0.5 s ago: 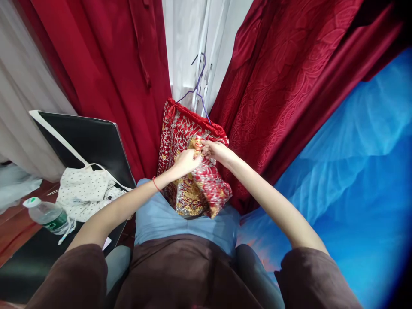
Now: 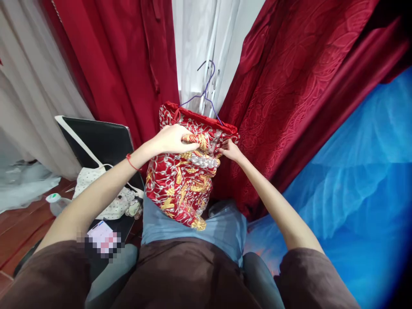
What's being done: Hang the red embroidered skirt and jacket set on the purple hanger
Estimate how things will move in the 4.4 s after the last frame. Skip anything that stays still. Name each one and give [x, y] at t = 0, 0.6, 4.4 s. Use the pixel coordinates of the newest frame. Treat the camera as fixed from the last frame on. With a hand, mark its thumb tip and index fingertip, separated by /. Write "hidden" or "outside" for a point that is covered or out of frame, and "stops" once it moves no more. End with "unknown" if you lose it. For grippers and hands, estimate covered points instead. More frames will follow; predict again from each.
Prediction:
red embroidered jacket: [180, 180] [165, 181] [166, 189]
red embroidered skirt: [196, 129] [195, 133] [196, 177]
left hand: [194, 144]/[180, 144] [164, 155]/[152, 151] [179, 158]/[175, 157]

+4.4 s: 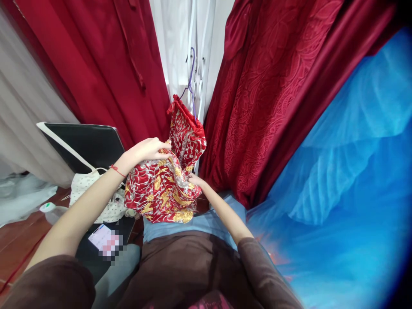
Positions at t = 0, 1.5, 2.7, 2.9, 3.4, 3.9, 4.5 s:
red embroidered jacket: [161, 187] [139, 154] [156, 152] [158, 146] [179, 154] [166, 162] [159, 135]
left hand: [171, 155]/[167, 155] [128, 106]/[105, 114] [162, 110]/[163, 107] [152, 106]/[155, 104] [137, 67]/[146, 60] [163, 94]/[171, 93] [133, 67]/[134, 65]

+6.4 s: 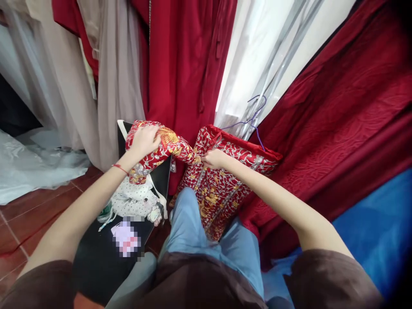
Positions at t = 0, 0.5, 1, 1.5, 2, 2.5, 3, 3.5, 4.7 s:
red embroidered skirt: [222, 185] [222, 181] [226, 180] [234, 173] [229, 174] [232, 177] [239, 172] [239, 173] [235, 173]
left hand: [166, 140]/[166, 129] [208, 142]/[202, 129] [222, 136]/[220, 137] [222, 136]/[224, 137] [222, 137]/[225, 136] [219, 135]/[224, 137] [224, 142]/[224, 138] [223, 146]/[224, 138] [221, 146]/[224, 136]
right hand: [205, 162]/[205, 162] [256, 148]/[264, 142] [257, 155]/[257, 148] [225, 156]/[223, 158] [244, 165]/[244, 165] [258, 173]/[257, 173] [225, 151]/[223, 144] [220, 162]/[218, 153] unknown

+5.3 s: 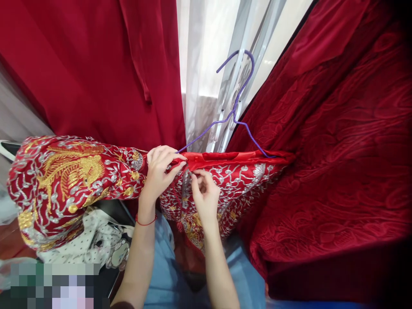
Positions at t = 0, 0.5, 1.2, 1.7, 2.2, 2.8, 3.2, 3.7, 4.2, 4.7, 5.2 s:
red embroidered skirt: [219, 193] [220, 193] [216, 194] [221, 193] [222, 193] [220, 191] [219, 191] [215, 191] [211, 188] [203, 191] [209, 195]
left hand: [183, 162]/[184, 160] [191, 170]/[184, 165] [189, 162]/[188, 164] [192, 160]/[188, 165] [191, 156]/[188, 161] [192, 163]/[185, 164] [194, 163]/[187, 167] [193, 160]/[186, 164] [189, 158]/[184, 160] [177, 142]/[160, 127] [151, 136]/[156, 136]
right hand: [194, 176]/[192, 176] [186, 172]/[188, 179] [185, 170]/[183, 179] [187, 175]/[185, 184] [186, 178]/[185, 188] [186, 172]/[187, 183] [185, 173]/[184, 183] [181, 190]/[182, 200] [178, 202]/[179, 212] [228, 175]/[238, 161] [277, 181]/[280, 184]

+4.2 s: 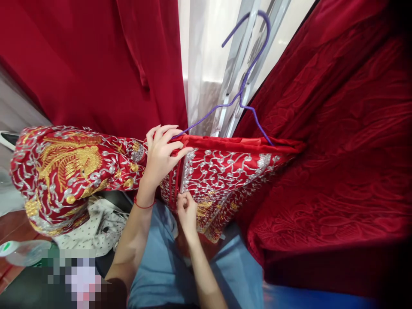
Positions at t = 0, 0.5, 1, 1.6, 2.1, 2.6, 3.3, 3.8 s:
red embroidered skirt: [212, 180] [204, 183] [209, 188] [211, 201] [208, 221] [182, 253] [203, 267] [234, 308]
left hand: [189, 149]/[184, 152] [176, 133]/[158, 116] [150, 127]/[155, 126] [159, 143]/[160, 143] [165, 153]/[170, 152] [160, 176]/[163, 163] [161, 191]/[163, 177] outside/[225, 247]
right hand: [179, 194]/[180, 204] [230, 167]/[241, 152] [284, 173]/[286, 176] [287, 186]/[287, 187] [255, 238]/[263, 251] [224, 294]/[234, 301] [292, 268]/[300, 283] [285, 271]/[291, 280]

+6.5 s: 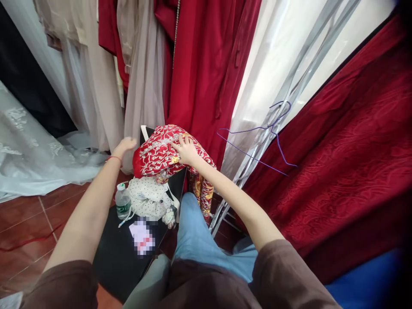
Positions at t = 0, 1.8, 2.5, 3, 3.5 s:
red embroidered skirt: [177, 154] [184, 157] [224, 181] [231, 185] [235, 188]
right hand: [179, 157]/[172, 143] [198, 145]/[194, 141] [224, 177]/[245, 156] [240, 189]/[240, 182] [269, 186]/[270, 186]

